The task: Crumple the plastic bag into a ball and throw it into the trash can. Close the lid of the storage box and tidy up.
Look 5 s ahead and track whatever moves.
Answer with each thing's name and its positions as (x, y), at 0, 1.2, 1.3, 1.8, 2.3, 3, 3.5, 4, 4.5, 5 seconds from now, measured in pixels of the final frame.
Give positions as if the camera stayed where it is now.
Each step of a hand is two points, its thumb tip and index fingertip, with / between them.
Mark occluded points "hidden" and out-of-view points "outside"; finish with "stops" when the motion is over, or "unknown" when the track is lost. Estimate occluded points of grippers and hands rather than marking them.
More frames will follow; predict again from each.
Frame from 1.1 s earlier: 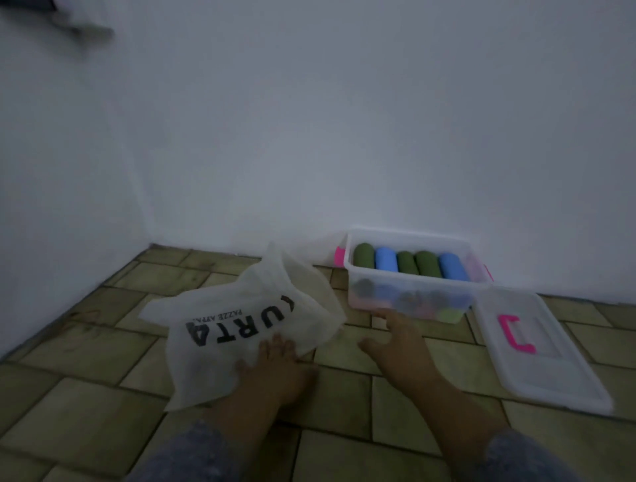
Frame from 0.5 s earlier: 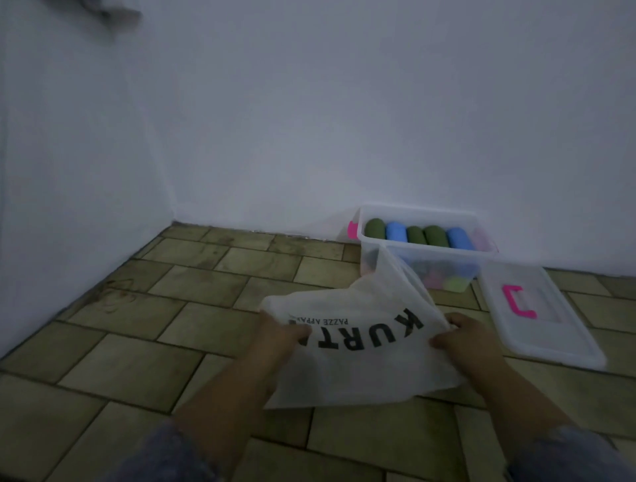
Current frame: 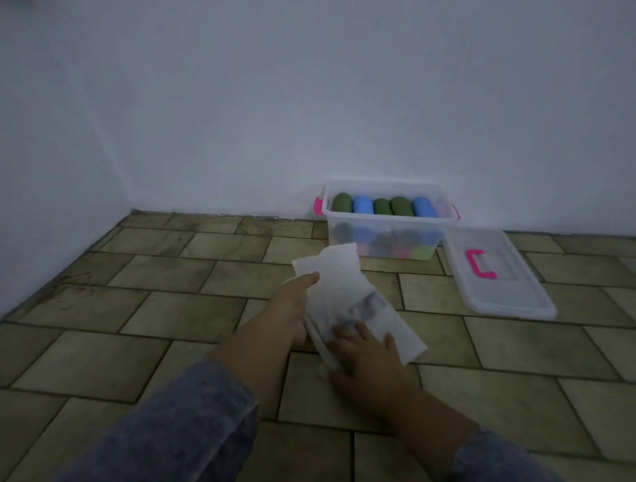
white plastic bag with black lettering: (353, 303) (402, 338) (463, 340) (537, 376) outside outside outside outside hidden hidden
left hand: (322, 270)/(318, 284) (367, 260)/(378, 280) (415, 276)/(406, 282) (490, 475)/(469, 364) outside outside outside outside (430, 371)/(425, 346) (454, 337)/(446, 299)
right hand: (325, 369)/(324, 333) (373, 364)/(375, 314) (435, 359)/(436, 316) (500, 396)/(515, 353) outside outside outside outside (501, 387)/(506, 380) (525, 313)/(545, 302)

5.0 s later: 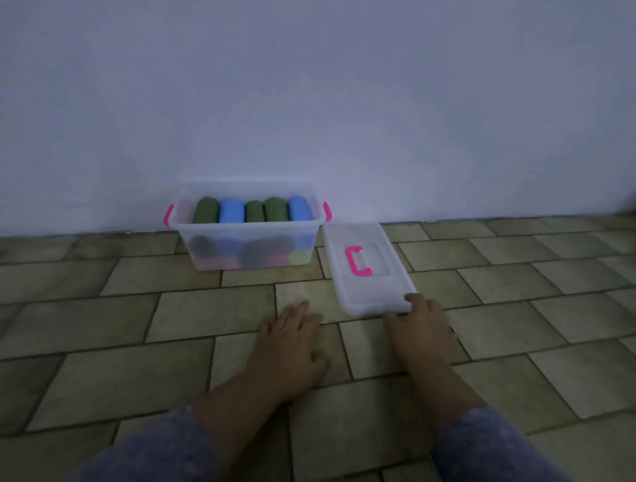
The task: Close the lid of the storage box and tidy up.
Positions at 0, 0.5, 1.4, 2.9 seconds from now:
translucent box lid with pink handle: (368, 265) (390, 244) (260, 212) (257, 214)
left hand: (325, 351)/(319, 308) (348, 330)/(335, 288) (187, 200)/(158, 189) (208, 190)/(152, 179)
right hand: (391, 311)/(409, 295) (421, 245)/(438, 237) (300, 182)/(311, 189) (294, 192)/(330, 188)

